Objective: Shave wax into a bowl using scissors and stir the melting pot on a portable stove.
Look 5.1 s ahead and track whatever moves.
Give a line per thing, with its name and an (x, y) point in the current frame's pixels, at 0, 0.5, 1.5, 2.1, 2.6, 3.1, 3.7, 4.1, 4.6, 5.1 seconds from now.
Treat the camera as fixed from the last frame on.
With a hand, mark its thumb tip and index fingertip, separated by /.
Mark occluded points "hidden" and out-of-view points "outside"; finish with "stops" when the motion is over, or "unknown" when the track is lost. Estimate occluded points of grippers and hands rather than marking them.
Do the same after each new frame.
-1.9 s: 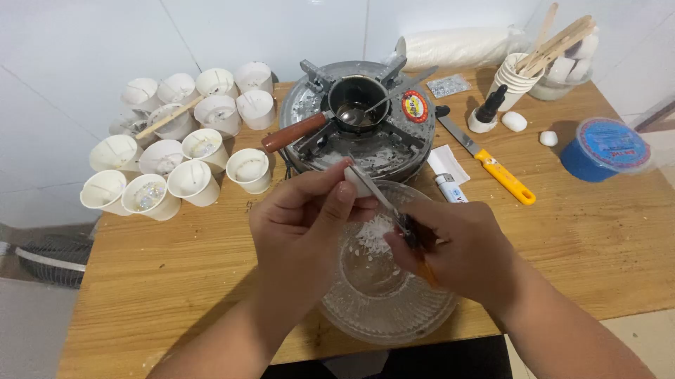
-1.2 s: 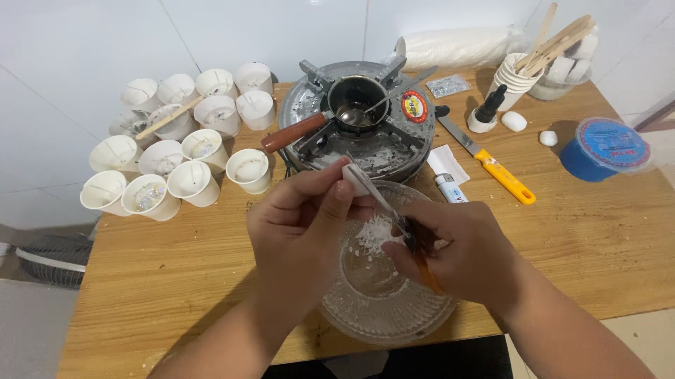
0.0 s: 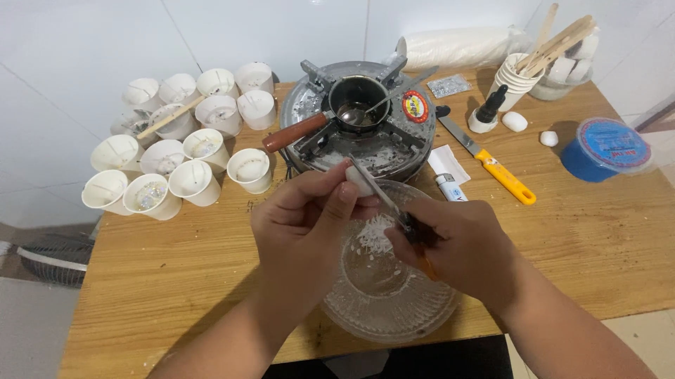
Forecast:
orange-handled scissors: (402, 219) (401, 217) (398, 220) (426, 211) (412, 213) (403, 217) (399, 223) stops
small white wax piece: (360, 182) (359, 181) (357, 182) (358, 181) (344, 179) (349, 183) (350, 187) stops
left hand: (348, 189)/(349, 172) (349, 191)/(350, 174) (346, 188)/(346, 173) (345, 187)/(352, 145) (331, 182)/(347, 172) (345, 195)/(335, 177) (351, 198)/(341, 177) (352, 197)/(342, 181) (354, 198)/(345, 191) (356, 198)/(343, 193)
right hand: (392, 233)/(412, 231) (389, 240)/(415, 236) (389, 244)/(388, 213) (400, 225)/(411, 214) (389, 236)/(403, 209) (382, 233)/(396, 214) (392, 242)/(412, 238) (392, 242)/(408, 239) (390, 245)/(398, 233) (392, 251)/(396, 233)

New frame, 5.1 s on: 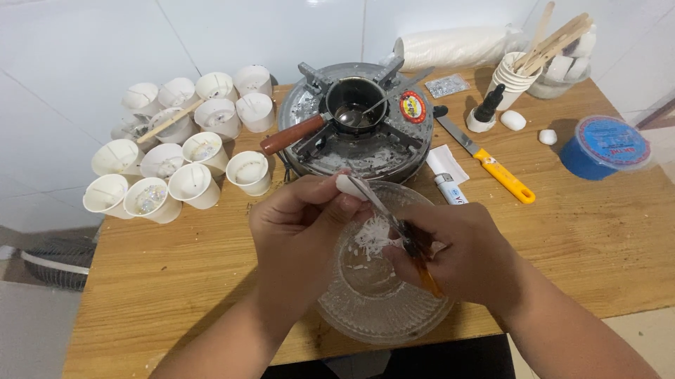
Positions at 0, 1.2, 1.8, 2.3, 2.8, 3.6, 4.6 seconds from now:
orange-handled scissors: (400, 227) (406, 226) (405, 227) (405, 227) (404, 227) (400, 226) (445, 200)
small white wax piece: (351, 187) (366, 191) (369, 191) (368, 192) (369, 192) (363, 189) (352, 168)
left hand: (353, 200)/(339, 195) (356, 201)/(356, 192) (357, 202)/(359, 192) (358, 201)/(358, 191) (359, 201)/(357, 195) (351, 197)/(347, 191) (350, 179)/(363, 160)
right hand: (390, 251)/(394, 233) (395, 246)/(405, 239) (390, 251)/(406, 243) (392, 249)/(403, 237) (394, 250)/(394, 229) (392, 253)/(388, 225) (430, 243)/(455, 216)

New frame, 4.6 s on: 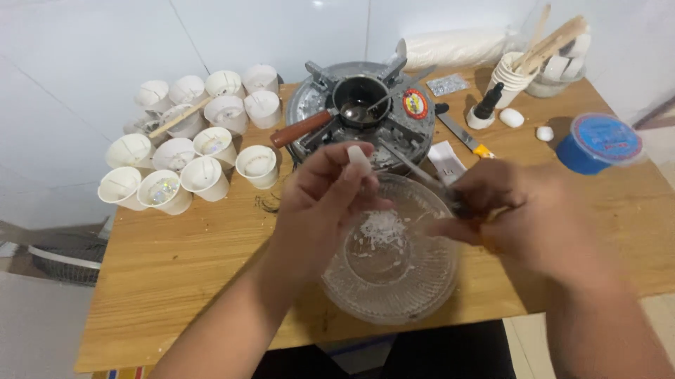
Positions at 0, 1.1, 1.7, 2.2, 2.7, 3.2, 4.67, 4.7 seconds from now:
orange-handled scissors: (445, 193) (485, 225) (490, 208) (480, 204) (484, 164) (429, 188) (415, 202) (415, 201)
small white wax piece: (359, 160) (382, 199) (385, 198) (389, 188) (389, 186) (380, 178) (374, 180) (374, 180)
left hand: (356, 171)/(368, 153) (376, 205)/(378, 202) (384, 202)/(384, 194) (386, 194)/(392, 177) (383, 194)/(390, 172) (378, 194)/(378, 167) (369, 193)/(364, 161) (368, 193)/(364, 160)
right hand: (430, 234)/(455, 207) (520, 246)/(503, 212) (523, 222)/(507, 192) (466, 231)/(480, 191) (462, 211)/(436, 177) (417, 211)/(424, 167) (406, 210)/(411, 194) (408, 208)/(411, 195)

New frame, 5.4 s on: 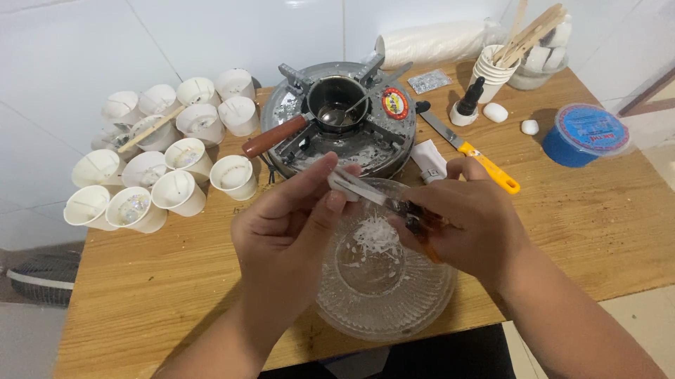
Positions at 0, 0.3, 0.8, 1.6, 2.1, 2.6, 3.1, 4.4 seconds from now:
left hand: (336, 198)/(332, 161) (334, 197)/(331, 159) (337, 198)/(333, 161) (339, 198)/(333, 157) (337, 198)/(322, 147) stops
right hand: (393, 217)/(387, 196) (395, 220)/(397, 203) (394, 219)/(415, 223) (397, 223)/(400, 214) (394, 224)/(411, 225) (395, 222)/(399, 212) (396, 217)/(422, 229) (397, 221)/(428, 229)

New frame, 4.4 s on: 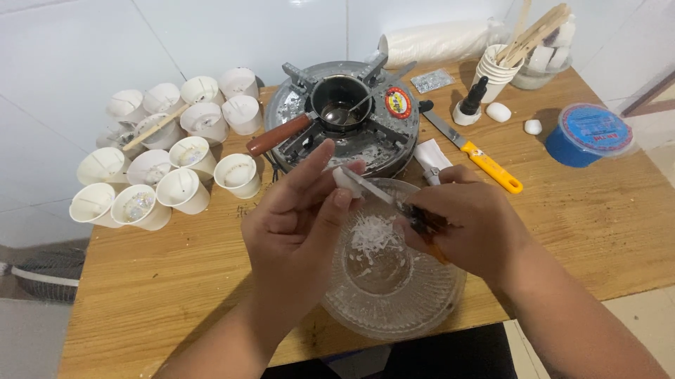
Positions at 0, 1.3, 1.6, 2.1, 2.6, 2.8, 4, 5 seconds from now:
left hand: (344, 195)/(329, 148) (354, 201)/(346, 181) (359, 205)/(345, 190) (355, 202)/(343, 189) (363, 210)/(344, 183) (352, 204)/(343, 182) (335, 194)/(347, 173) (343, 197)/(353, 176)
right hand: (400, 219)/(431, 228) (396, 224)/(426, 236) (395, 222)/(424, 232) (397, 226)/(418, 233) (409, 217)/(432, 230) (402, 221)/(431, 230) (402, 228)/(406, 219) (404, 226)/(420, 230)

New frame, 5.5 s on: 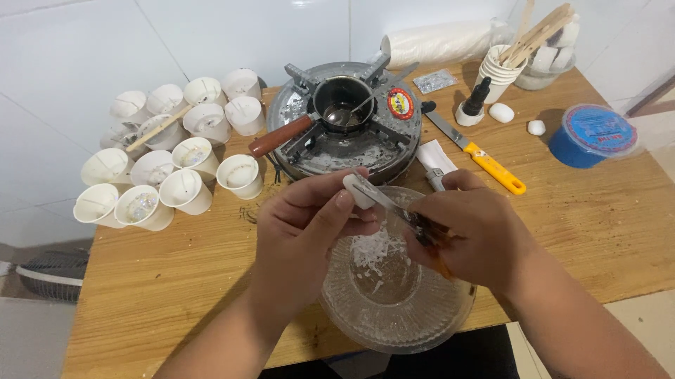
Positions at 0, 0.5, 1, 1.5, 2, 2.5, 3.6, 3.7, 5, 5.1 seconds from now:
orange-handled scissors: (410, 218) (410, 213) (430, 201) (427, 228) (433, 237) (438, 247) (439, 257) (440, 252) (434, 251) (434, 249)
small white wax piece: (359, 191) (361, 189) (356, 184) (366, 188) (371, 194) (379, 199) (384, 207) (381, 206) stops
left hand: (347, 198)/(360, 174) (349, 196)/(358, 174) (347, 194)/(355, 161) (359, 202)/(364, 171) (362, 206)/(368, 170) (371, 211)/(377, 178) (379, 222)/(382, 187) (373, 221)/(377, 188) stops
right hand: (407, 227)/(421, 230) (404, 219)/(437, 234) (426, 225)/(434, 210) (434, 248)/(463, 256) (441, 267)/(466, 269) (439, 277)/(460, 272) (442, 284)/(458, 280) (439, 283)/(452, 266) (433, 277)/(452, 273) (434, 274)/(460, 276)

